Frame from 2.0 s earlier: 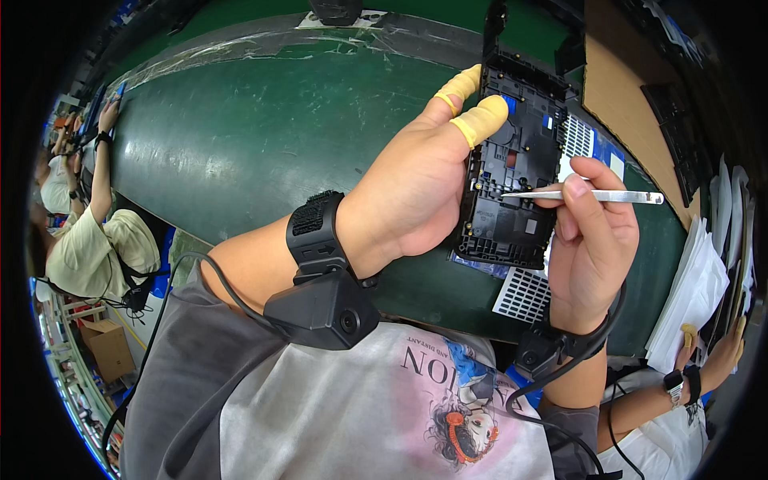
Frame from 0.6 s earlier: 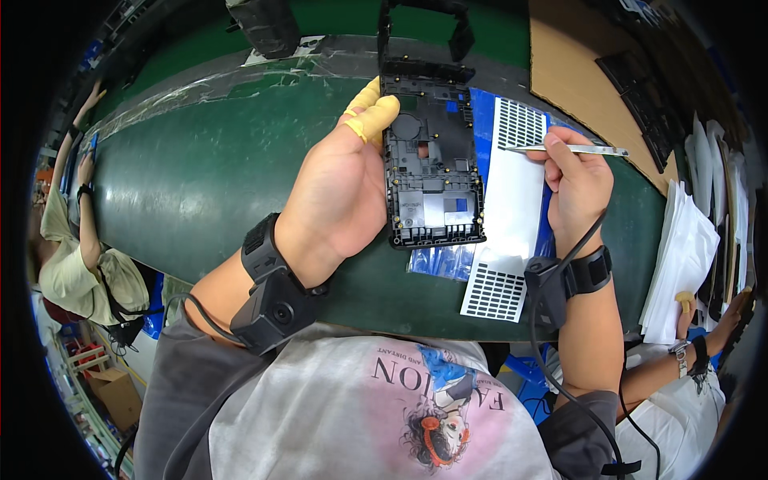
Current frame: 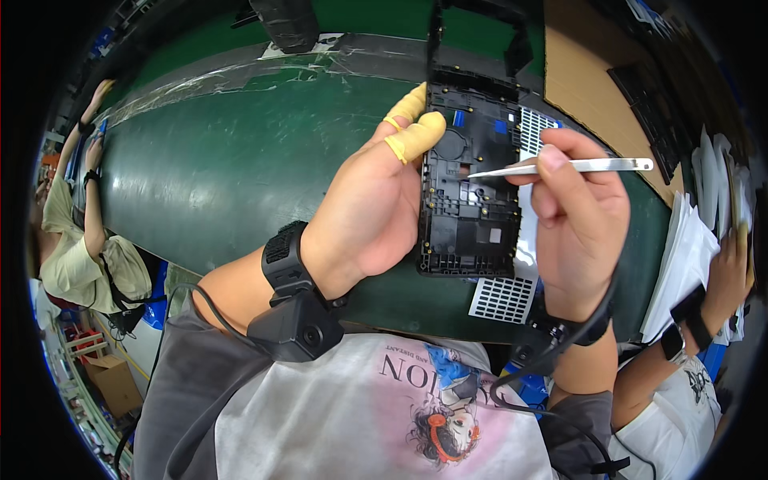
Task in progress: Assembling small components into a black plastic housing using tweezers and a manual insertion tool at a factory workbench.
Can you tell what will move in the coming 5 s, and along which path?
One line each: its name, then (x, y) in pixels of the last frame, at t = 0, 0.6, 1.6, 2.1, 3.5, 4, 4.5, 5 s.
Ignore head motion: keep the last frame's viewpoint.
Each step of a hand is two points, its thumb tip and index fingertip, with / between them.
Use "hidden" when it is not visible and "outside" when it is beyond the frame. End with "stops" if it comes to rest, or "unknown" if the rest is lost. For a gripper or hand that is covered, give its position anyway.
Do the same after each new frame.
metal tweezers: (562, 168) (557, 181) (618, 165) (613, 162) (592, 163) (594, 164) (535, 200) (535, 203)
black plastic housing: (473, 154) (483, 163) (470, 153) (438, 4) (438, 4) (438, 4) hidden hidden
black plastic housing: hidden (603, 99) (603, 99) (603, 99) (469, 162) (457, 147) (451, 149) (451, 155)
left hand: (442, 112)/(457, 86) (447, 119)/(468, 97) (457, 157)/(458, 97) (554, 41)/(530, 35) (418, 120)/(429, 115) (409, 113)/(423, 97) (408, 107)/(447, 102) (414, 108)/(454, 102)
right hand: (551, 155)/(546, 134) (550, 168)/(545, 143) (618, 154)/(608, 136) (599, 146)/(601, 141) (573, 149)/(573, 145) (577, 152)/(578, 144) (518, 189)/(518, 164) (521, 193)/(522, 168)

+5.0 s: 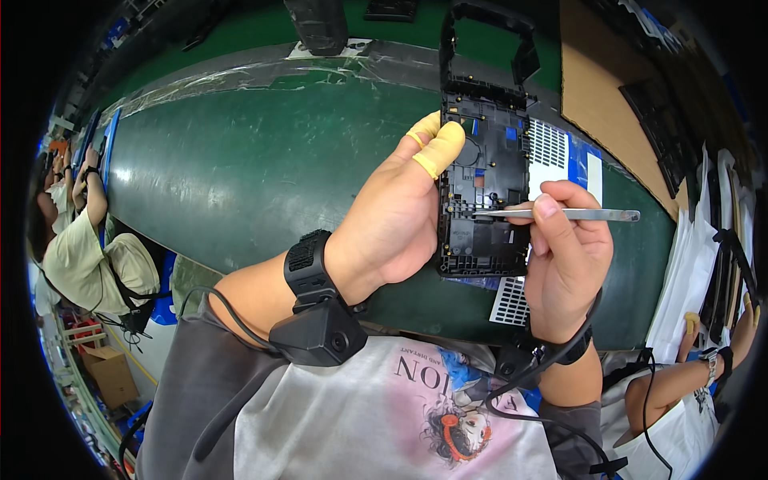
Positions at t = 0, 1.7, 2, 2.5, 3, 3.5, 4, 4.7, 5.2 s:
metal tweezers: (557, 214) (589, 170) (587, 168) (588, 200) (566, 207) (566, 208) (568, 205) (639, 211) (633, 206)
black plastic housing: (485, 166) (452, 142) (458, 149) (485, 171) (499, 185) (498, 185) (492, 186) (444, 6) (444, 6)
black plastic housing: hidden hidden hidden (612, 113) (612, 113) (612, 113) (612, 113) (612, 113) (587, 83)
left hand: (454, 119)/(486, 116) (412, 99)/(452, 98) (424, 104)/(459, 105) (463, 133)/(483, 123) (480, 146)/(497, 135) (480, 147)/(497, 135) (482, 200)/(490, 142) (551, 30)/(525, 18) (588, 68)/(575, 60)
right hand: (545, 204)/(545, 181) (576, 159)/(574, 152) (573, 157)/(571, 151) (583, 186)/(578, 166) (557, 195)/(555, 176) (551, 195)/(552, 179) (561, 190)/(559, 175) (631, 193)/(631, 191) (628, 194)/(625, 189)

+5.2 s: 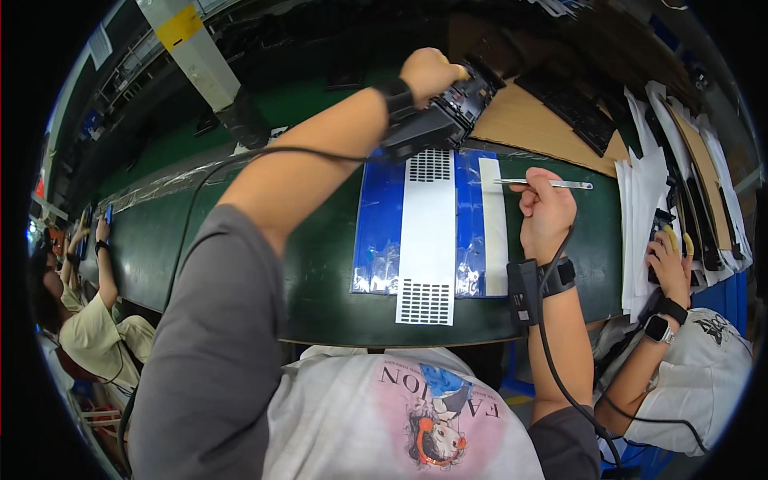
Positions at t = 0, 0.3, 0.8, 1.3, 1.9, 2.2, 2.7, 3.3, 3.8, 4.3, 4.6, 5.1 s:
metal tweezers: (545, 182) (513, 166) (495, 167) (495, 171) (447, 206) (447, 208) (482, 179) (484, 169) (467, 183) (448, 195) stops
black plastic housing: (468, 94) (376, 151) (358, 179) (365, 183) (381, 192) (380, 193) (365, 175) (349, 175) (373, 197) (386, 204) stops
left hand: (464, 80)/(455, 77) (367, 138)/(378, 126) (325, 154)/(350, 148) (334, 168)/(354, 156) (352, 173)/(369, 164) (352, 173)/(369, 164) (364, 212)/(350, 148) (314, 152)/(332, 144) (351, 166)/(363, 154) (362, 174)/(379, 160) (359, 174)/(374, 162) (376, 214)/(377, 164)
right hand: (534, 174)/(531, 171) (497, 160)/(496, 159) (472, 162)/(473, 156) (477, 167)/(474, 156) (432, 201)/(432, 186) (432, 201)/(431, 186) (466, 171)/(462, 162) (464, 162)/(464, 159) (457, 175)/(450, 167) (434, 190)/(432, 177) stops

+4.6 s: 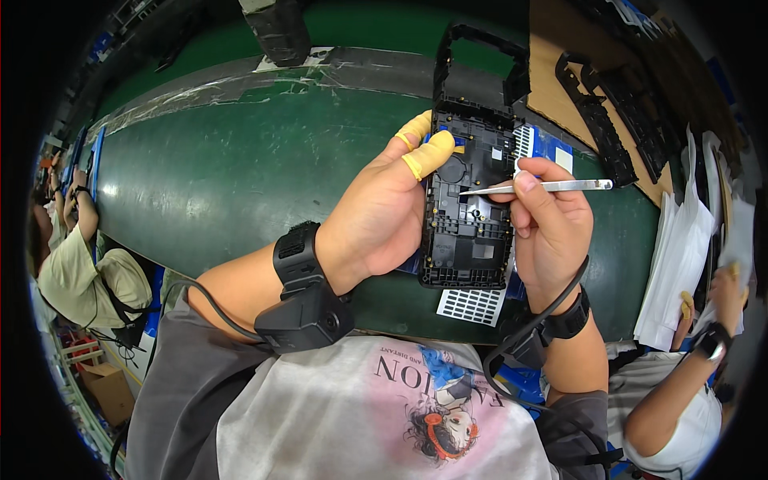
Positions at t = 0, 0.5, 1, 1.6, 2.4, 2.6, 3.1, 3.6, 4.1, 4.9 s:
metal tweezers: (538, 187) (540, 185) (615, 161) (614, 173) (581, 164) (581, 165) (534, 204) (532, 205) (535, 204) (563, 155)
black plastic housing: (598, 118) (598, 118) (598, 118) (555, 70) (429, 147) (446, 153) (459, 166) (458, 164) (460, 160) (422, 127)
left hand: (449, 131)/(459, 118) (454, 186)/(459, 121) (479, 5)/(456, 2) (539, 23)/(535, 33) (385, 96)/(414, 102) (395, 104)/(424, 99) (430, 115)/(461, 107) (433, 118)/(454, 110) (457, 174)/(454, 107) (370, 81)/(410, 71)
right hand: (525, 177)/(521, 158) (528, 171)/(526, 156) (620, 155)/(615, 145) (614, 163)/(607, 155) (562, 152)/(561, 145) (568, 153)/(567, 146) (521, 195)/(518, 174) (517, 196)/(515, 175) (518, 195)/(515, 176) (545, 143)/(543, 137)

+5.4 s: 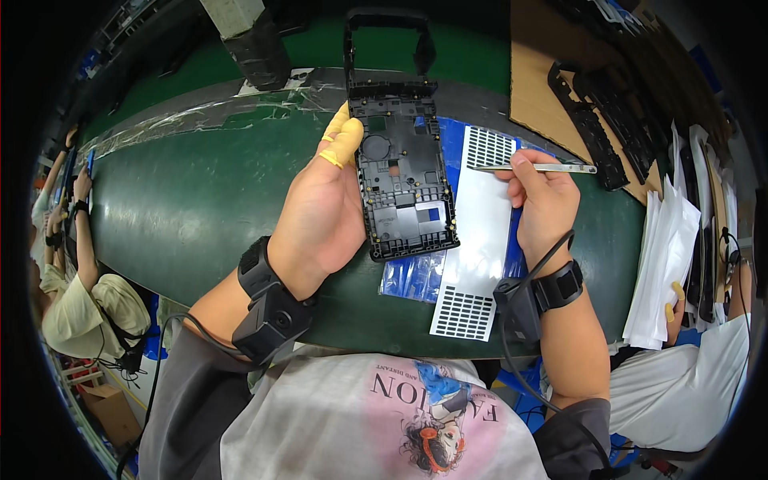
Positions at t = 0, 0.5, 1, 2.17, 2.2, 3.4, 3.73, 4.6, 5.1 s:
metal tweezers: (536, 168) (548, 170) (522, 209) (516, 210) (516, 210) (626, 167) (566, 163) (563, 169) (519, 223)
black plastic housing: (401, 156) (405, 164) (445, 200) (439, 202) (439, 202) (425, 23) (425, 23) hidden hidden
black plastic housing: (587, 125) (587, 125) (587, 125) (587, 125) (587, 125) (569, 105) (457, 127) (437, 192) (433, 215)
left hand: (351, 114)/(385, 98) (363, 123)/(391, 101) (421, 158)/(441, 134) (420, 161)/(440, 134) (421, 160)/(440, 134) (546, 71)/(530, 69) (419, 64)/(430, 90) (383, 140)/(413, 125) (407, 151)/(437, 133)
right hand: (520, 156)/(515, 152) (532, 159)/(528, 152) (507, 200)/(508, 184) (502, 198)/(501, 185) (501, 197)/(501, 185) (641, 170)/(635, 161) (550, 153)/(548, 150) (547, 158)/(545, 154) (502, 217)/(501, 198)

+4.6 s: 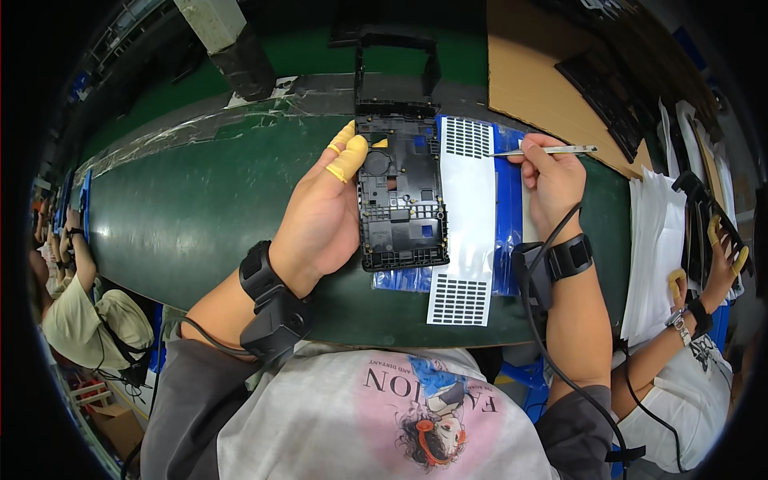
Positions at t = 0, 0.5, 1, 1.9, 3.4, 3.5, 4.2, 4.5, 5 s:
metal tweezers: (544, 151) (496, 203) (495, 208) (489, 206) (545, 153) (539, 153) (542, 154) (521, 178) (493, 194)
black plastic housing: (401, 170) (421, 181) (418, 180) (412, 177) (402, 158) (398, 157) (386, 166) (396, 170) (424, 189)
left hand: (357, 134)/(387, 120) (378, 140)/(409, 123) (380, 143)/(403, 123) (366, 139)/(397, 121) (393, 200)/(377, 104) (390, 188)/(376, 101) (336, 132)/(375, 121) (362, 136)/(386, 117) (379, 153)/(404, 134)
right hand: (526, 142)/(525, 138) (478, 198)/(477, 180) (476, 201)/(477, 184) (469, 201)/(467, 186) (521, 144)/(519, 138) (517, 143)/(516, 139) (523, 145)/(523, 137) (515, 170)/(510, 151) (478, 184)/(477, 164)

